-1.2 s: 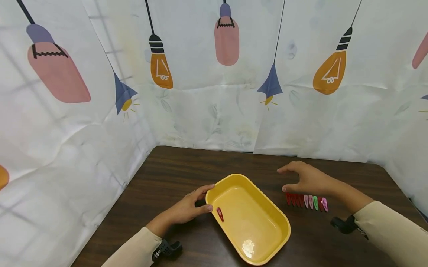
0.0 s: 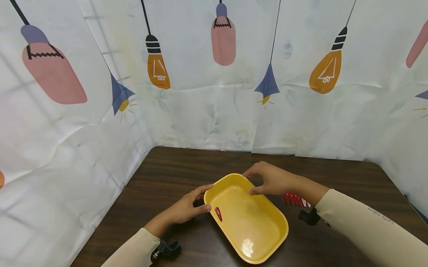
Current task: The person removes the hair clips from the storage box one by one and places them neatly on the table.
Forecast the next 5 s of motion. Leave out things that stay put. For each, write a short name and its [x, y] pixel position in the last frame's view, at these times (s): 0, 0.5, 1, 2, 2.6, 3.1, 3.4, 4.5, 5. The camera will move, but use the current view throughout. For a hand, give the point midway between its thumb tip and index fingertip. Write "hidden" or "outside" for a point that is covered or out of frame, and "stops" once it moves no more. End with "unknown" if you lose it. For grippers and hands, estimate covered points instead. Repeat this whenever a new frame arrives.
red hair clip: [219, 214] [219, 214] [219, 214] [219, 214] [218, 213] [219, 214] [218, 213] [231, 190] [246, 185]
right hand: [239, 188] [230, 190] [221, 193] [213, 216] [212, 219] [212, 219] [212, 219] [223, 193] [238, 190]

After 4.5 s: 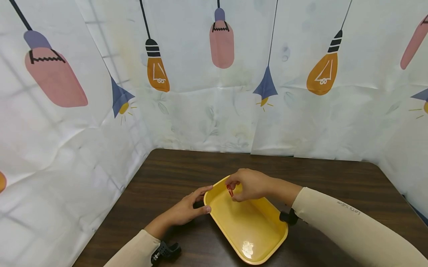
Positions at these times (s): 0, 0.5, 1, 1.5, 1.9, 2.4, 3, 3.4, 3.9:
red hair clip: [231, 191] [245, 186] [263, 187] [281, 187] [294, 188] [311, 190] [324, 198] [326, 202] [325, 203]
right hand: [223, 194] [238, 191] [256, 190] [274, 189] [289, 190] [306, 193] [318, 201] [320, 205] [320, 205]

